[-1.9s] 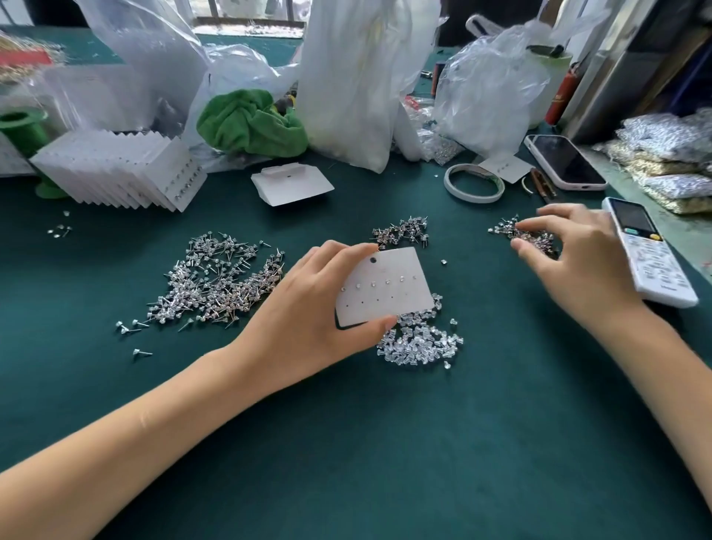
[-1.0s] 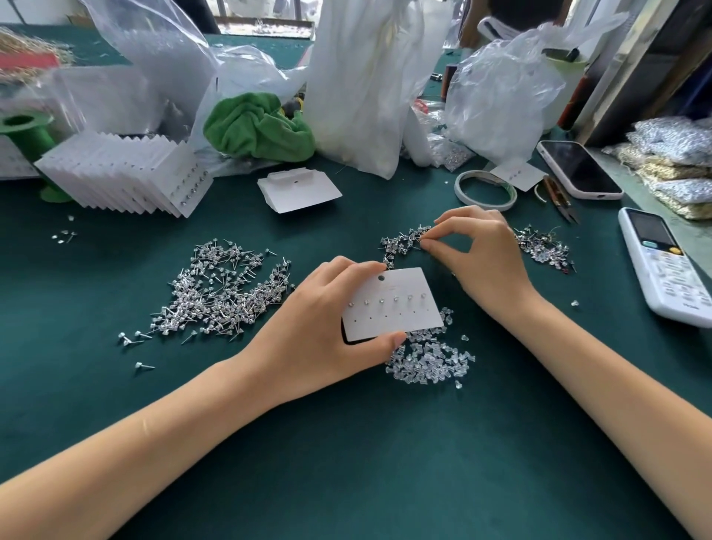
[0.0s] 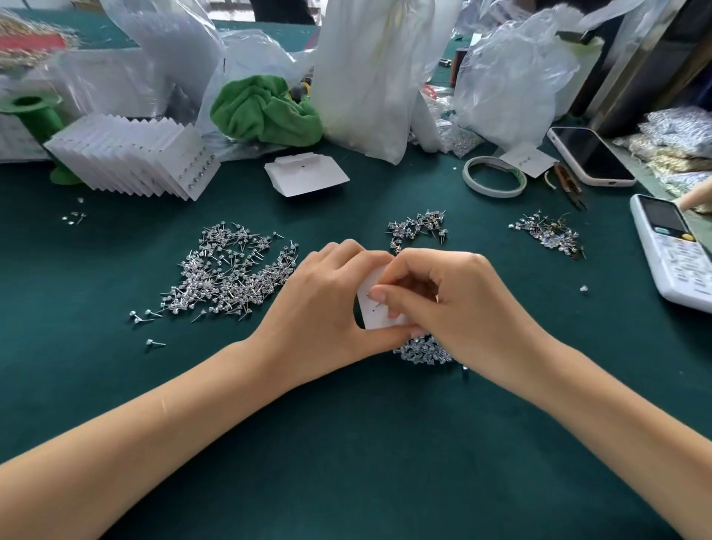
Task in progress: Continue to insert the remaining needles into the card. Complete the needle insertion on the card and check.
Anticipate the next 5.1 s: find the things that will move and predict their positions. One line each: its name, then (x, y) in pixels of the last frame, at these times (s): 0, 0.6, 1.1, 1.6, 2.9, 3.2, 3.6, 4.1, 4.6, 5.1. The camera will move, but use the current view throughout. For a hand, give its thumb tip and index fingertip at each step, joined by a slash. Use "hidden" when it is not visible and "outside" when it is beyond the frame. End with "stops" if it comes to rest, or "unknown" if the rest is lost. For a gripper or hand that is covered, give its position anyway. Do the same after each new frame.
white earring display card: (400, 294) (403, 293) (405, 291) (406, 294) (398, 284) (388, 267) (385, 245) (405, 262) (412, 262) (434, 223)
small silver stud earring: (375, 302) (372, 310) (370, 307) (372, 306) (370, 297) (361, 285) (354, 268) hidden hidden hidden
small silver stud earring: hidden hidden hidden (443, 229) (382, 290) (376, 282) (368, 262) hidden hidden hidden
left hand: (425, 325)/(397, 266) (425, 325)/(398, 263) (426, 320)/(398, 256) (429, 326)/(403, 260) (408, 307)/(390, 255) (414, 292)/(381, 233) (408, 265)/(364, 206) (433, 292)/(382, 222) (411, 294)/(381, 222) (425, 299)/(376, 186)
right hand: (371, 294)/(382, 304) (390, 249)/(394, 257) (442, 231)/(445, 229) (440, 235)/(444, 224) (387, 302)/(380, 298) (399, 263)/(397, 266) (383, 287)/(400, 287) (370, 298)/(378, 274) (376, 294)/(379, 276) (398, 267)/(405, 255)

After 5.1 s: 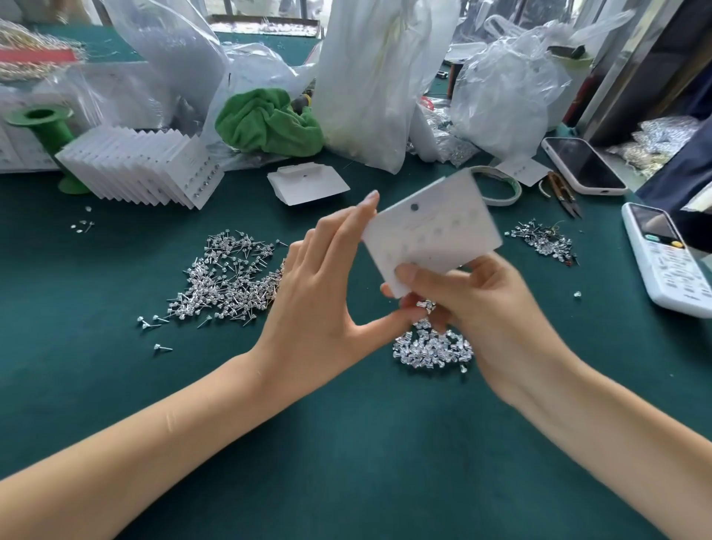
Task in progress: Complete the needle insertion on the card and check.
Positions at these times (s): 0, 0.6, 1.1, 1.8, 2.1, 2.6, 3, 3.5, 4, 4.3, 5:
white earring display card: (432, 232) (477, 262) (475, 266) (422, 388) (414, 399) (413, 395) (410, 401) (411, 402) stops
left hand: (423, 304)/(377, 197) (398, 324)/(396, 325) (397, 336)/(397, 335) (402, 303)/(409, 291) (405, 340)/(422, 331) (404, 342)/(418, 333) (398, 349)/(415, 338) (403, 336)/(414, 321) (407, 343)/(415, 329) stops
right hand: (398, 274)/(405, 262) (435, 296)/(446, 282) (431, 297)/(437, 271) (437, 325)/(425, 341) (421, 331)/(410, 343) (423, 332)/(410, 344) (423, 336)/(410, 352) (428, 331)/(409, 346) (426, 338)/(407, 356) (432, 337)/(407, 356) (432, 335)/(412, 350)

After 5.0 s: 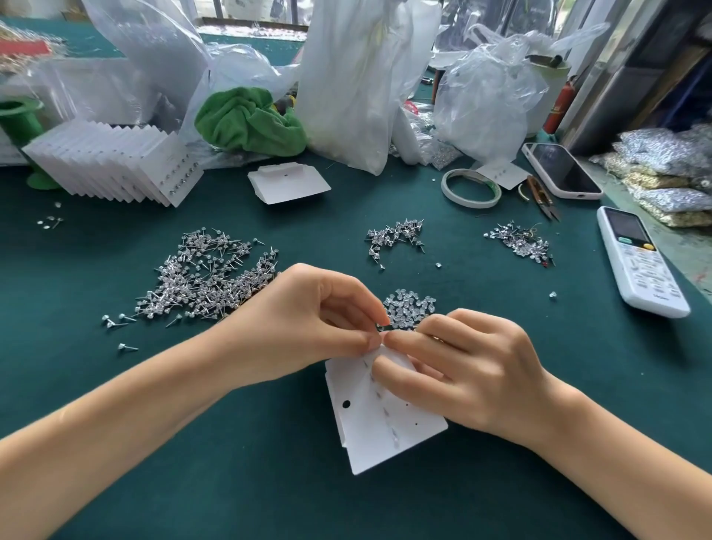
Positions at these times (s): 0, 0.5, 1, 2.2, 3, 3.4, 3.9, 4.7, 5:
white earring display card: (384, 406) (383, 392) (383, 395) (423, 277) (455, 250) (446, 257) (461, 245) (388, 380) (389, 380)
small silver stud earring: hidden hidden hidden (400, 310) (428, 278) (420, 286) (421, 287) hidden hidden
left hand: (381, 346)/(391, 328) (386, 332)/(387, 309) (384, 336)/(386, 315) (374, 273)/(382, 313) (368, 345)/(370, 343) (363, 356)/(372, 356) (359, 319)/(361, 323) (391, 324)/(391, 329) (390, 322)/(390, 327)
right hand: (406, 334)/(384, 348) (413, 320)/(384, 332) (414, 325)/(384, 345) (395, 308)/(397, 292) (444, 271)/(436, 258) (439, 280)/(430, 259) (433, 272)/(450, 285) (410, 321)/(420, 352) (409, 321)/(424, 353)

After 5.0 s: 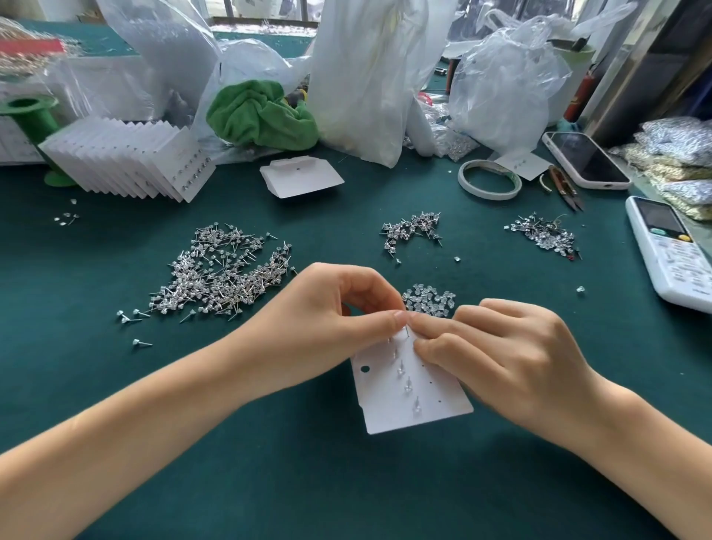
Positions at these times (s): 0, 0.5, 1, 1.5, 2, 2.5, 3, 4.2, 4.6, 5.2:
white earring display card: (409, 379) (408, 378) (407, 378) (400, 390) (406, 392) (408, 390) (416, 359) (402, 374) (401, 362) (402, 368)
left hand: (410, 318)/(410, 323) (408, 318)/(410, 325) (408, 325)/(409, 333) (410, 338)/(413, 344) (408, 339)/(413, 346) (403, 345)/(407, 350) (409, 320)/(411, 324) (407, 325)/(406, 327) (403, 322)/(401, 325) (405, 325)/(406, 329)
right hand: (431, 317)/(445, 350) (432, 313)/(443, 348) (431, 320)/(439, 351) (425, 332)/(432, 362) (427, 338)/(436, 363) (420, 338)/(431, 361) (426, 318)/(433, 340) (424, 313)/(423, 333) (423, 308)/(427, 332) (425, 311)/(434, 336)

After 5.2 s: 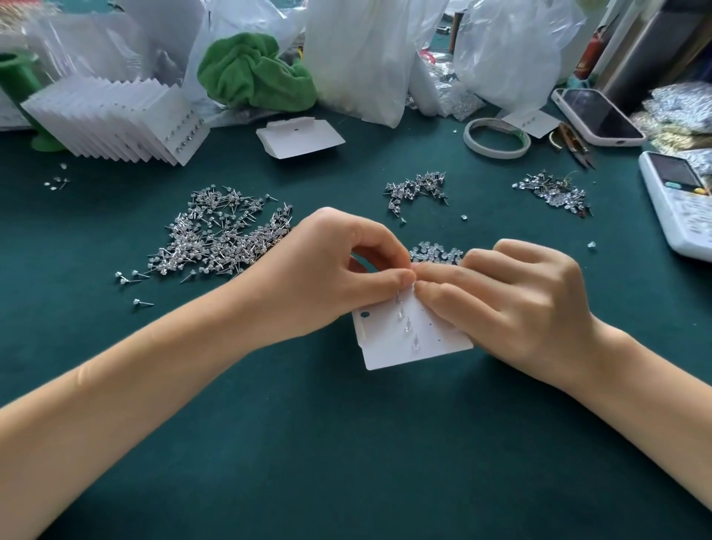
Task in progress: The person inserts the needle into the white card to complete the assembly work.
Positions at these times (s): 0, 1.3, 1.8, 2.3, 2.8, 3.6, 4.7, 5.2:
white earring display card: (409, 323) (411, 214) (385, 219) (389, 232) (392, 239) (394, 243) stops
small silver stud earring: hidden hidden (345, 243) (352, 255) (355, 259) stops
small silver stud earring: hidden hidden (361, 239) (368, 250) (371, 254) (376, 256) stops
small silver stud earring: hidden hidden hidden (437, 199) (452, 186) (391, 243) (393, 249) (394, 256)
left hand: (412, 278)/(413, 282) (402, 215)/(393, 172) (390, 257)/(368, 180) (396, 266)/(377, 196) (399, 275)/(382, 204) (407, 271)/(387, 208) (406, 266)/(386, 208) (405, 275)/(387, 212)
right hand: (433, 264)/(442, 290) (458, 208)/(464, 221) (484, 185)/(490, 199) (433, 191)/(444, 195) (449, 184)/(451, 186) (390, 248)/(390, 238) (433, 189)/(436, 189) (427, 186)/(436, 189)

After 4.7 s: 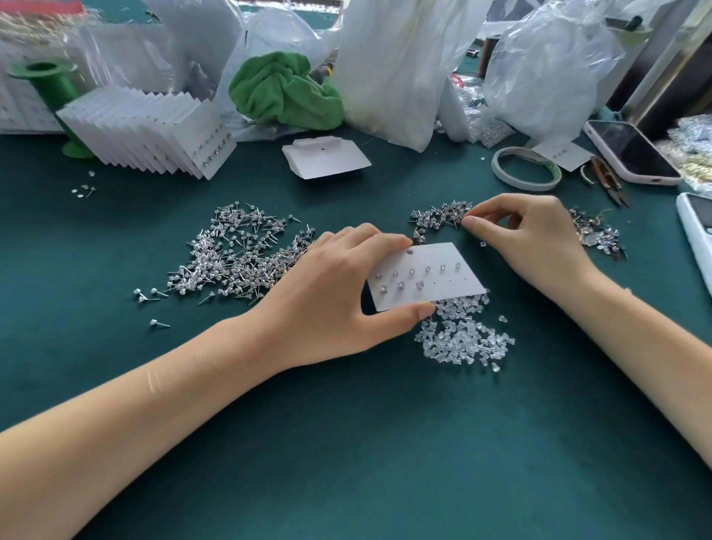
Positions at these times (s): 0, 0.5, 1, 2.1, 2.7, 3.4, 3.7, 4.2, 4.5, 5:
white earring display card: (424, 276) (422, 280) (425, 268) (425, 265) (444, 271) (446, 272) (451, 275) (473, 257) (526, 227) (526, 233)
small silver stud earring: (384, 289) (385, 293) (381, 283) (384, 281) (398, 294) (398, 296) (401, 298) (419, 277) (465, 239) (463, 245)
small silver stud earring: (402, 286) (402, 290) (400, 279) (403, 278) (418, 290) (418, 293) (421, 295) (439, 276) (487, 242) (485, 248)
small silver stud earring: hidden (459, 216) (460, 261) (440, 274) hidden hidden hidden hidden hidden hidden
left hand: (433, 306)/(414, 240) (431, 315)/(414, 244) (432, 301)/(421, 230) (432, 306)/(424, 224) (458, 314)/(433, 224) (455, 316)/(435, 224) (457, 316)/(438, 224) (450, 308)/(435, 184) (407, 292)/(411, 282) (421, 311)/(429, 308)
right hand: (460, 219)/(464, 219) (454, 216)/(463, 219) (485, 264)/(461, 257) (445, 276)/(448, 242) (440, 286)/(429, 258) (451, 300)/(427, 253) (428, 320)/(435, 270) (474, 284)/(471, 254) (518, 248)/(523, 225) (518, 255)/(518, 233)

